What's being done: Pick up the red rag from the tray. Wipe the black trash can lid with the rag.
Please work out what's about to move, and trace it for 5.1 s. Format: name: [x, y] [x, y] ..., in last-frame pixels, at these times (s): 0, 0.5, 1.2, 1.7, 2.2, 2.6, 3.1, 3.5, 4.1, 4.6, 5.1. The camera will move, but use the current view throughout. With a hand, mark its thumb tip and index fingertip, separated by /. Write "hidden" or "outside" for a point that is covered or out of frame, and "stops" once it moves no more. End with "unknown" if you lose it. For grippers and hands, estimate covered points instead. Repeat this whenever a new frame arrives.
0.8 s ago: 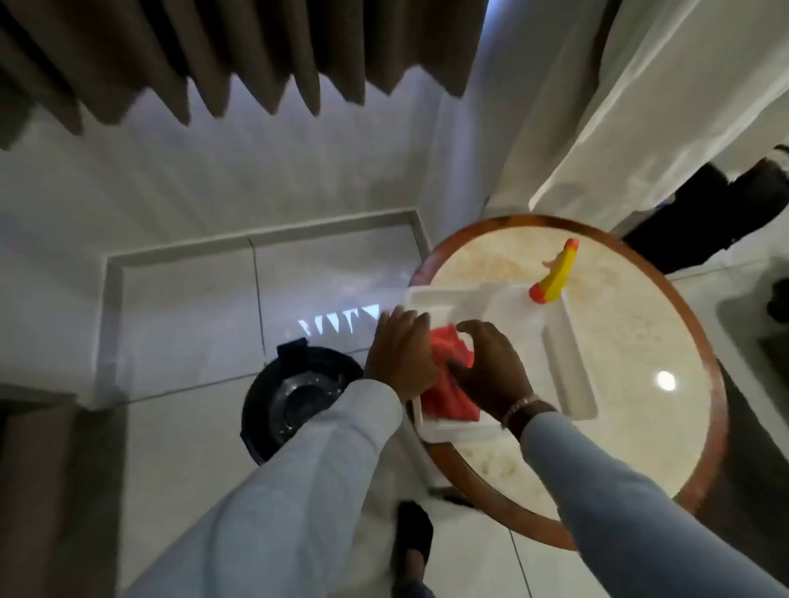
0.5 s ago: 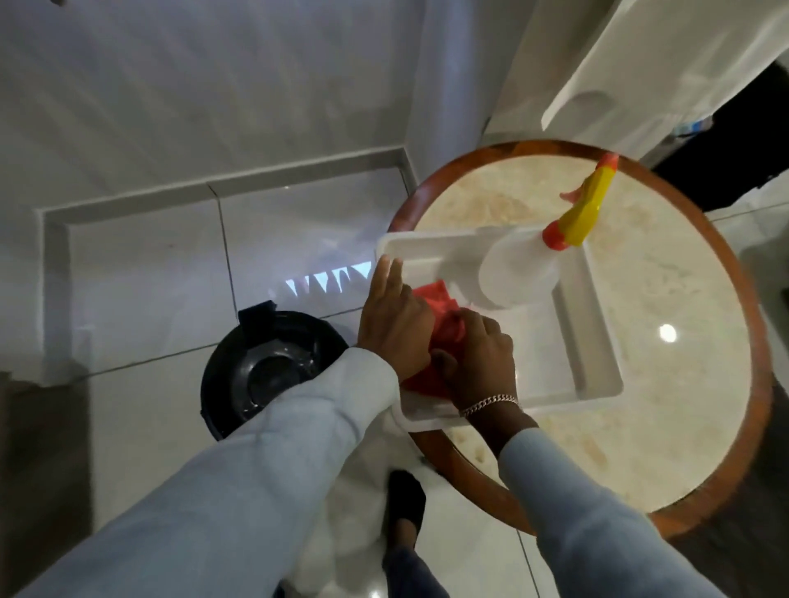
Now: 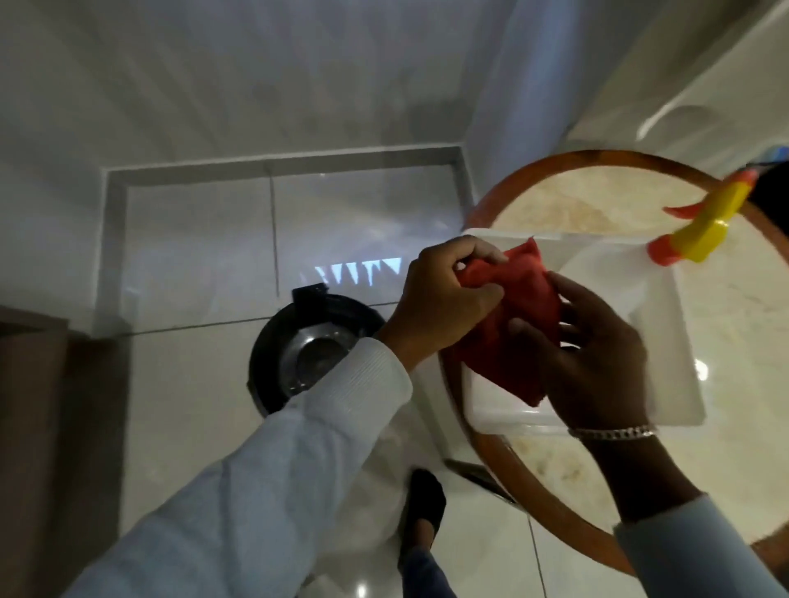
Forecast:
red rag: [510, 321] [327, 358] [320, 343] [315, 340] [310, 357] [309, 339] [307, 358] [306, 371] [331, 364] [334, 381] [288, 396]
left hand: [496, 287]/[504, 260] [245, 348]/[233, 318] [275, 363]/[275, 331] [275, 362]/[275, 332] [274, 363]/[276, 333] [274, 364]/[276, 332] [276, 362]/[277, 333] [277, 364]/[278, 333] [277, 362]/[279, 331] [277, 362]/[278, 332] [268, 357]/[265, 329]
right hand: [508, 324]/[546, 270] [337, 356]/[350, 327] [309, 351]/[318, 331] [300, 351]/[310, 329] [289, 380]/[292, 354] [286, 354]/[292, 329] [288, 378]/[293, 352] [286, 393]/[287, 367] [313, 376]/[318, 355] [312, 392]/[327, 370] [309, 369]/[309, 341]

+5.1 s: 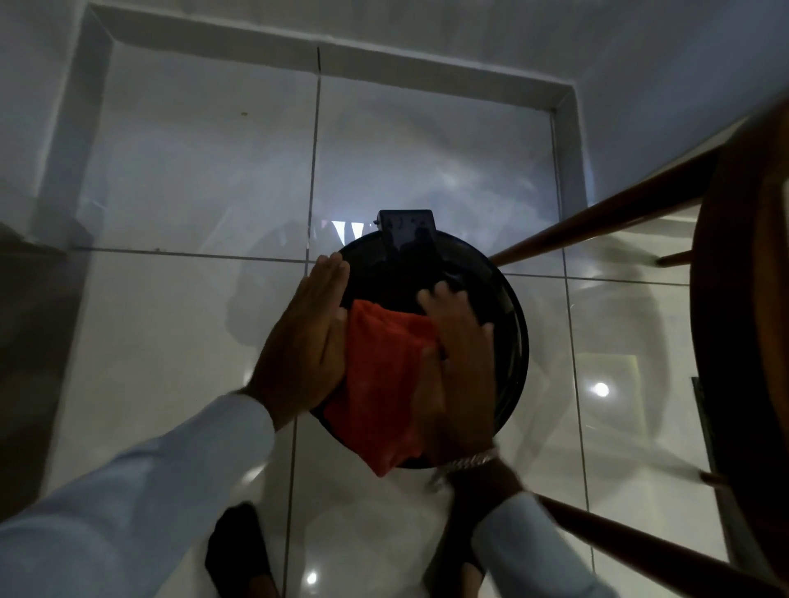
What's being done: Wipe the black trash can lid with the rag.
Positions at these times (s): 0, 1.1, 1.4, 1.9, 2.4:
red rag: [383, 382] [403, 376] [401, 376] [470, 414] [472, 376]
left hand: [344, 307]/[340, 260] [443, 392]/[404, 338] [421, 271]/[444, 232] [423, 289]/[452, 252] [487, 222]/[472, 231]
right hand: [425, 341]/[425, 293] [476, 302]/[468, 268] [337, 427]/[355, 356] [432, 424]/[493, 396] [456, 382]/[511, 309]

